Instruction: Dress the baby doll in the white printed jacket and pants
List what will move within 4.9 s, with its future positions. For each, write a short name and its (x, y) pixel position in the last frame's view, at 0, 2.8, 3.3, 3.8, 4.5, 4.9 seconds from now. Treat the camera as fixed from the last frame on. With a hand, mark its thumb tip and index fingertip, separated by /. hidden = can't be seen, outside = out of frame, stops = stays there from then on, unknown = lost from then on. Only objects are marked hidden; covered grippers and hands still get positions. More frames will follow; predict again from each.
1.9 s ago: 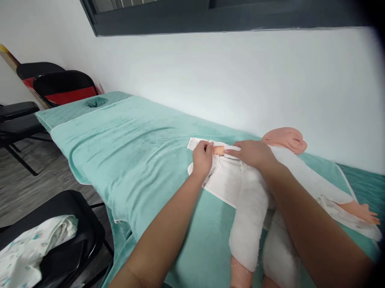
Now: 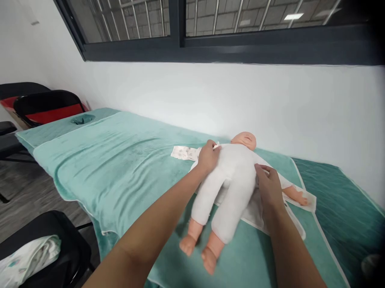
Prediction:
baby doll: (233, 172) (225, 179) (225, 179) (225, 179) (228, 173) (232, 166)
white printed baby jacket: (203, 156) (213, 168) (213, 168) (213, 168) (214, 168) (214, 164)
right hand: (256, 164)/(259, 166) (245, 170)/(246, 166) (244, 170)/(247, 167) (245, 173)/(246, 168) (273, 186)/(277, 190) (261, 183)/(270, 194)

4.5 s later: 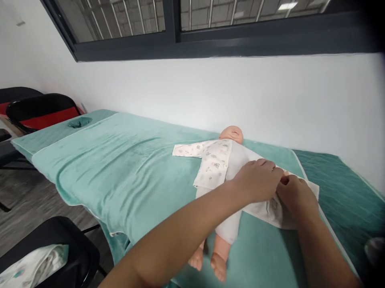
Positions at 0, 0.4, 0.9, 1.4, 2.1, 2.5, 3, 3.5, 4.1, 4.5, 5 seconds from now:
baby doll: (232, 168) (234, 161) (227, 159) (226, 160) (228, 177) stops
white printed baby jacket: (217, 164) (217, 161) hidden hidden (243, 173) (243, 164) (225, 161) (225, 162) (231, 167) (233, 168) (231, 165)
left hand: (276, 181)/(280, 177) (274, 171)/(276, 169) (266, 163)/(271, 162) (268, 165)/(263, 161) (270, 162)/(265, 148) (243, 143)/(249, 140) (201, 166)/(205, 163) (200, 188)/(201, 179) (191, 185)/(194, 182) (192, 186)/(195, 180) (192, 189)/(198, 189)
right hand: (276, 178)/(281, 183) (264, 177)/(274, 186) unknown

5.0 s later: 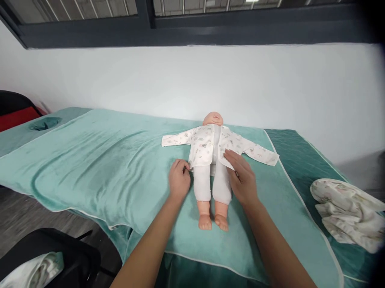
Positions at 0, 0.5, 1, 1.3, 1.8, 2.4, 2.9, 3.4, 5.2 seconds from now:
white printed baby jacket: (215, 146) (217, 148) (218, 147) (211, 146) (228, 145) (229, 146) (230, 147) (238, 150) (237, 159)
white printed baby pants: (348, 213) (348, 213) (348, 213) (348, 213) (348, 213) (348, 213) (348, 213) (348, 213) (327, 221)
left hand: (184, 173)/(190, 171) (184, 170)/(189, 168) (190, 168)/(195, 158) (200, 167)/(199, 156) (181, 152)/(182, 162) (183, 155)/(179, 149) (188, 157)/(187, 154) (185, 154)/(186, 158) (215, 217)/(223, 214)
right hand: (230, 168)/(223, 157) (240, 181)/(240, 172) (235, 166)/(233, 162) (246, 154)/(241, 162) (243, 158)/(245, 163) (247, 160)/(247, 159) (245, 162)/(243, 167) (260, 171)/(258, 173) (323, 222)/(311, 220)

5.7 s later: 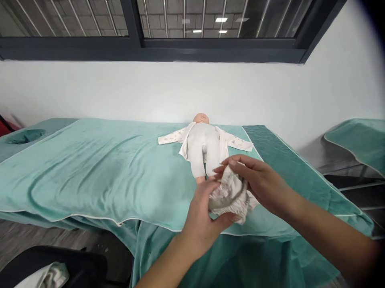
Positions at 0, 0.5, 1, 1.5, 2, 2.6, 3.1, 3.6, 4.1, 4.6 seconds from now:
white printed baby pants: (232, 194) (213, 157) (189, 158) (196, 169) (200, 166) (200, 163) (207, 169) (203, 167) (205, 166) (208, 199)
left hand: (232, 208)/(222, 183) (199, 131)/(194, 131) (199, 96)/(191, 114) (200, 117)/(198, 127) (210, 141)/(212, 140) (206, 135)/(209, 132) (215, 154)/(216, 145) (207, 145)/(213, 143) (199, 129)/(214, 130) (219, 170)/(216, 169)
right hand: (233, 160)/(224, 167) (222, 107)/(218, 111) (222, 94)/(219, 99) (206, 155)/(205, 164) (214, 140)/(207, 145) (215, 127)/(206, 132) (216, 132)/(211, 135) (211, 138)/(203, 143) (219, 133)/(204, 133) (223, 180)/(216, 180)

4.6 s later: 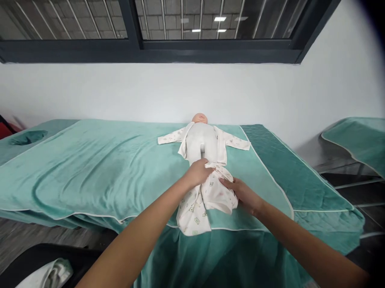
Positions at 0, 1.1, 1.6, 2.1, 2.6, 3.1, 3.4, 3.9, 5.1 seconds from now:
white printed baby pants: (206, 196) (205, 187) (202, 177) (198, 173) (198, 169) (196, 174) (201, 167) (201, 170) (200, 167)
left hand: (216, 168)/(213, 168) (214, 166)/(214, 159) (204, 153)/(203, 149) (200, 146)/(196, 146) (200, 153)/(198, 152) (192, 150)/(189, 151) (197, 156)/(196, 150) (196, 153)/(192, 148) (193, 157)/(191, 150)
right hand: (220, 178)/(214, 178) (224, 162)/(220, 160) (221, 156)/(221, 155) (196, 152)/(201, 154) (201, 147)/(207, 148) (197, 162)/(191, 157) (200, 147)/(197, 146) (201, 162)/(195, 159) (199, 154)/(196, 153)

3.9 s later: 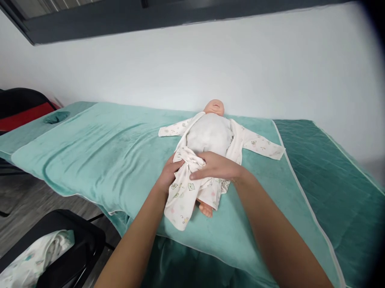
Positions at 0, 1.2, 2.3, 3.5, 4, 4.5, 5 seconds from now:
white printed baby pants: (192, 186) (193, 180) (192, 181) (195, 190) (199, 212) (194, 209) (197, 208)
left hand: (190, 160)/(191, 150) (186, 165)/(187, 152) (185, 166)/(188, 157) (184, 194)/(186, 182) (187, 234)/(180, 218) (177, 224)/(180, 211) (193, 225)/(194, 209)
right hand: (192, 177)/(187, 168) (193, 164)/(191, 160) (189, 170)/(185, 166) (197, 175)/(195, 172) (199, 184)/(199, 181) (193, 194)/(203, 188) (192, 194)/(203, 190)

